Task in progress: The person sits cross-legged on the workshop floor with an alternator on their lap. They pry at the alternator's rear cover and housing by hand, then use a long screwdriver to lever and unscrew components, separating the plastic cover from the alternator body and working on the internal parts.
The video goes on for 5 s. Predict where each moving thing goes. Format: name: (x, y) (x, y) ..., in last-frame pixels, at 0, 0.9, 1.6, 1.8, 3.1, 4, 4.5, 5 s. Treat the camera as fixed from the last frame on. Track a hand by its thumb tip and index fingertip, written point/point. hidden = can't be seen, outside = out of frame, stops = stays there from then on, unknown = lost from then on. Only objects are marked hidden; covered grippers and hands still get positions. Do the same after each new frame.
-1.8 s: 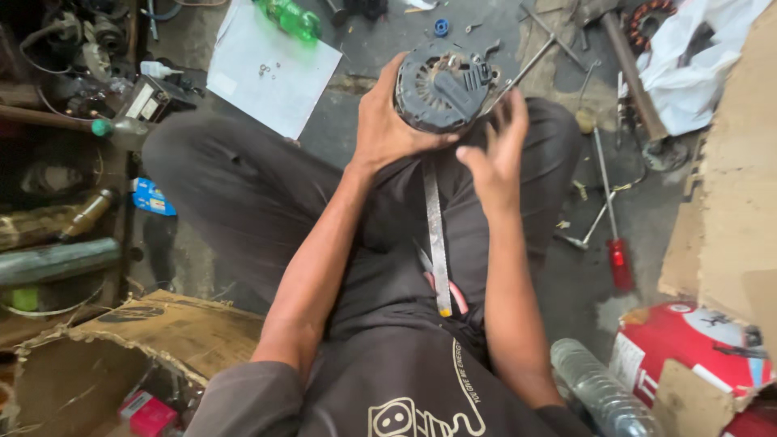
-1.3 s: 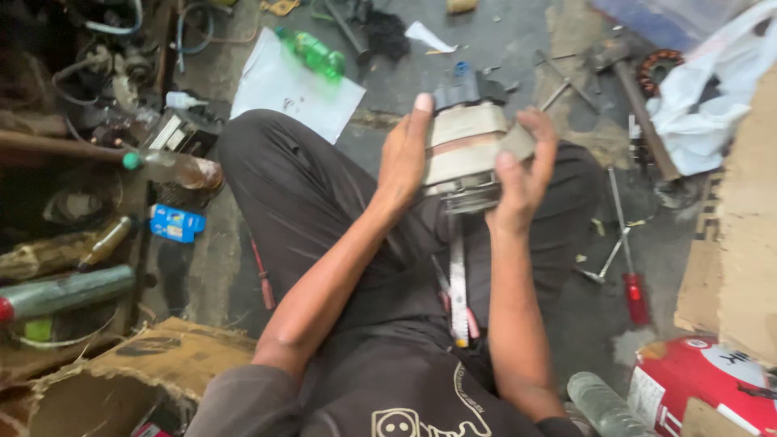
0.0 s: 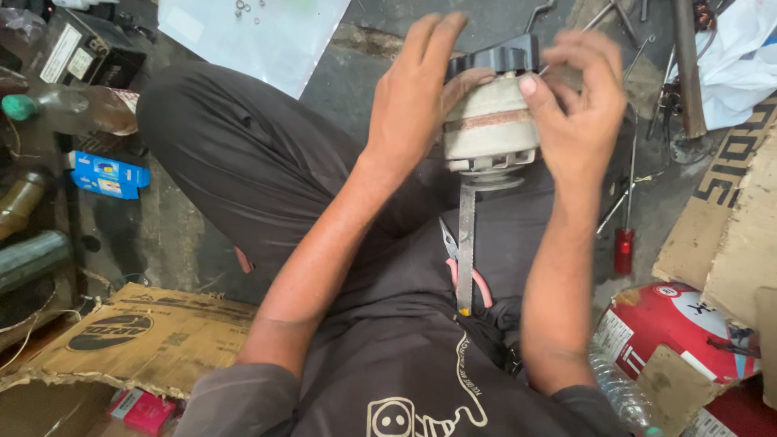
silver alternator body: (489, 127) (493, 124) (495, 120) (498, 119) (501, 115) (508, 115) (498, 122) (487, 118)
dark plastic alternator cover: (498, 59) (502, 50) (500, 48) (501, 49) (507, 46) (496, 62) (492, 70) (491, 57)
left hand: (489, 75)/(461, 16) (487, 64)/(466, 39) (484, 67)/(466, 35) (485, 69)/(467, 37) (497, 64)/(487, 20) (538, 127)/(458, 26) (514, 125)/(436, 26) (459, 88)/(431, 23)
right hand: (526, 81)/(548, 55) (539, 34)/(527, 22) (560, 10)/outside (547, 54)/(559, 5) (529, 64)/(563, 37) (530, 74)/(539, 32) (583, 47)/(529, 47) (543, 101)/(567, 43)

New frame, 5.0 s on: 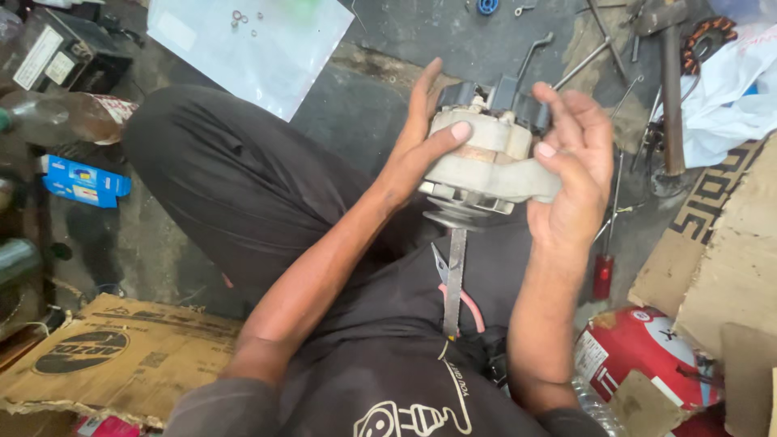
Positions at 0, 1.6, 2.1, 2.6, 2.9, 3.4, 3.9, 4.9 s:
silver alternator body: (488, 160) (486, 160) (493, 161) (479, 164) (493, 158) (497, 166) (483, 192) (522, 140)
dark plastic alternator cover: (495, 102) hidden hidden (499, 98) (492, 105) (500, 116) (497, 140) (532, 88)
right hand: (544, 150)/(570, 95) (525, 118)/(540, 98) (534, 114)/(541, 101) (530, 117)/(528, 93) (603, 153)/(621, 145) (475, 260)/(516, 238) (531, 217)/(547, 186) (500, 238)/(545, 219)

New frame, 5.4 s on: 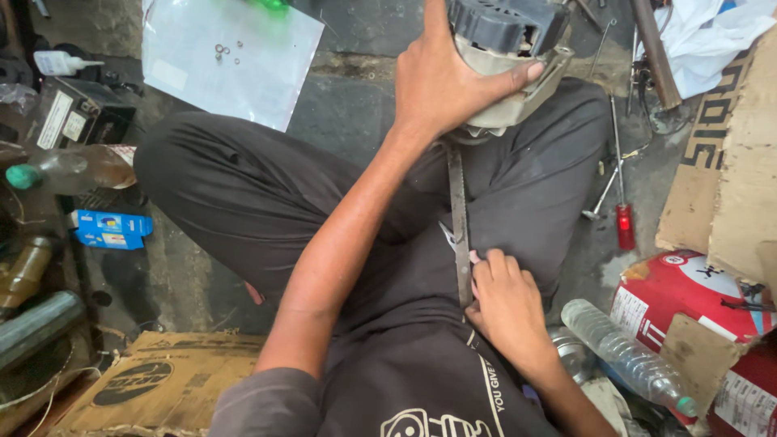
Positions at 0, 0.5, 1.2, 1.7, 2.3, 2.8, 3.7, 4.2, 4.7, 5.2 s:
silver alternator body: (510, 80) (510, 81) (505, 75) (504, 67) (509, 53) (504, 51) (511, 54) (517, 66) (463, 99) (468, 101)
dark plastic alternator cover: (507, 23) (508, 25) (509, 21) (509, 14) outside outside hidden hidden (464, 54) (465, 37)
pink-handled needle-nose pliers: (467, 252) (565, 273) (576, 117) (552, 113) (556, 95) (576, 92) (622, 133) hidden hidden hidden
red screwdriver handle: (625, 227) (625, 227) (625, 227) (625, 227) (625, 227) hidden hidden (625, 217) (623, 218) (610, 241)
long steel screwdriver shaft: (617, 151) (617, 151) (617, 151) (617, 151) (617, 151) hidden hidden (617, 149) (636, 146) (655, 116)
left hand: (534, 68)/outside (529, 72)/outside (532, 70)/outside (534, 63)/outside (543, 50)/outside (543, 41)/outside (544, 38)/(480, 10) (543, 41)/(483, 12) (498, 104)/(396, 9) (489, 74)/(414, 12)
right hand: (472, 304)/(478, 264) (584, 294)/(568, 285) (580, 146)/(593, 144) (538, 145)/(547, 148) (539, 116)/(551, 112) (570, 132)/(576, 128) (608, 173)/(613, 166) (604, 215)/(615, 208) (609, 196)/(620, 191) (622, 206)/(626, 190)

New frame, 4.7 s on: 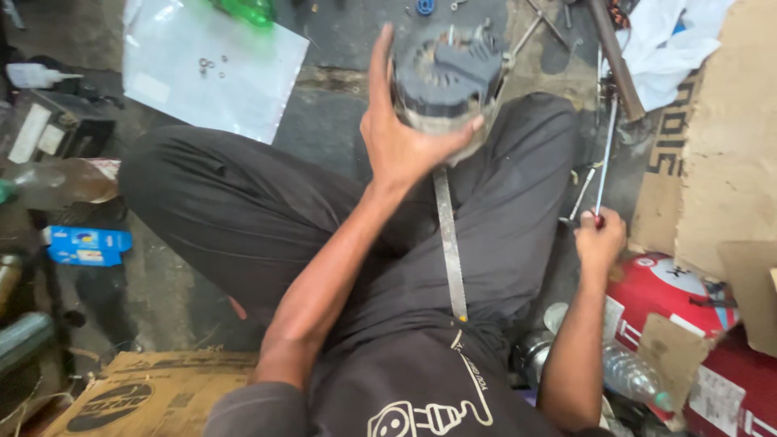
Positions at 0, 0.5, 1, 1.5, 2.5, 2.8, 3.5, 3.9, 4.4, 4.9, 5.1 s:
silver alternator body: (447, 112) (451, 114) (456, 136) (467, 164) (458, 167) (458, 167) (458, 167) (458, 167) (457, 136) (451, 130) (451, 132)
dark plastic alternator cover: (447, 70) (446, 54) (427, 88) (462, 113) (466, 106) (466, 106) (466, 106) (466, 106) (453, 68) (439, 62) (440, 64)
red screwdriver handle: (597, 223) (587, 247) (524, 209) (528, 195) (467, 235) (552, 277) (507, 294) (549, 286) (671, 327) (668, 275) (674, 274)
long steel screwdriver shaft: (606, 155) (622, 130) (550, 83) (538, 74) (405, 73) (322, 32) (424, 104) (489, 138) (580, 198) (556, 153) (553, 155)
left hand: (479, 117)/(382, 28) (469, 88)/(398, 31) (454, 112)/(386, 88) (472, 149)/(418, 78) unknown
right hand: (584, 203)/(593, 198) (595, 212)/(598, 197) (521, 176)/(525, 152) (519, 178)/(531, 148) (451, 275)/(459, 243) (531, 290)/(546, 254) (515, 283)/(496, 255) (561, 307)/(565, 253) (646, 323)/(659, 298) (643, 274)/(660, 229) (645, 271)/(655, 226)

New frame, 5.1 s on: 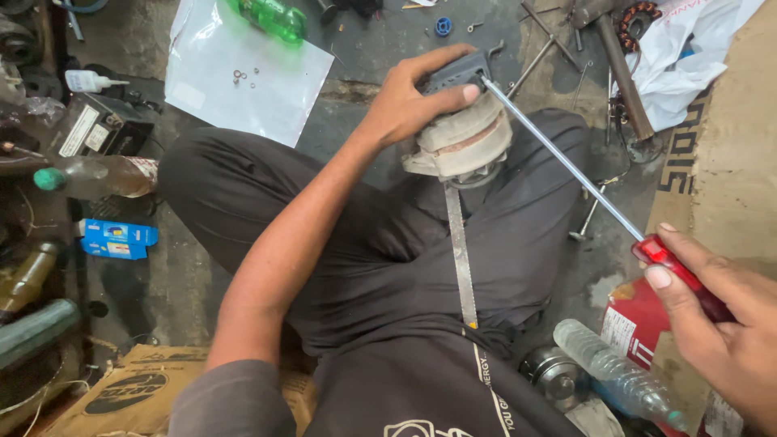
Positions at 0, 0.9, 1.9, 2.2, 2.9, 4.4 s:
silver alternator body: (465, 140) (479, 157) (485, 165) (487, 168) (486, 170) (481, 177)
dark plastic alternator cover: (456, 75) (481, 102) (485, 110) (489, 112) (488, 115) (494, 124)
red screwdriver handle: (680, 277) (623, 299) (628, 296) (633, 309) (636, 314) (629, 276)
long steel screwdriver shaft: (561, 158) (548, 182) (561, 189) (563, 197) (565, 200) (575, 202)
left hand: (471, 98)/(470, 51) (493, 133)/(492, 70) (496, 149)/(497, 73) (497, 152)/(500, 74) (496, 156)/(499, 78) (499, 167)/(483, 85)
right hand: (650, 271)/(660, 228) (605, 292)/(607, 265) (616, 297)/(619, 272) (633, 303)/(621, 279) (642, 300)/(626, 284) (613, 274)/(615, 254)

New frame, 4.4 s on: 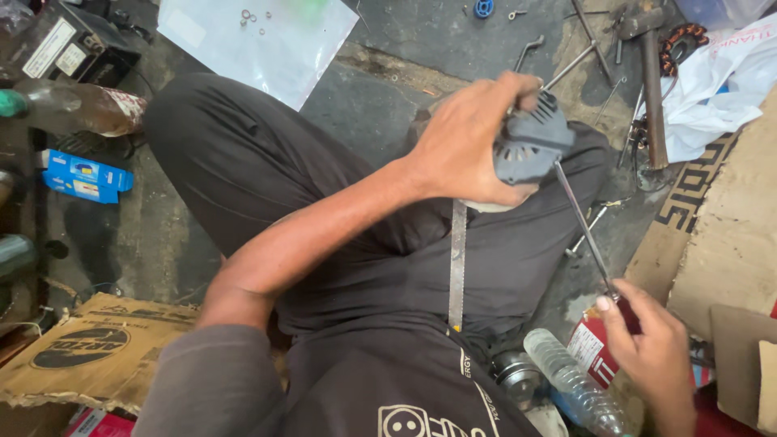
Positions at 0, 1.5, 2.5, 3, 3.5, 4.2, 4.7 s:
silver alternator body: (500, 188) (560, 175) (560, 175) (531, 152) (490, 120) stops
dark plastic alternator cover: (533, 140) hidden (560, 85) (477, 77) outside outside (406, 14)
red screwdriver handle: (623, 312) (565, 293) (551, 286) stops
long steel screwdriver shaft: (583, 226) (672, 207) hidden hidden hidden hidden hidden
hacksaw blade with yellow tip: (458, 265) (458, 265) (458, 265) (458, 265) (458, 265) (458, 265) (461, 220)
right hand: (605, 305)/(611, 285) (605, 255)/(589, 244) (543, 222)/(644, 159) (504, 192)/(588, 144) (456, 161)/(546, 102) (478, 165)/(573, 114) (442, 264)/(475, 227)

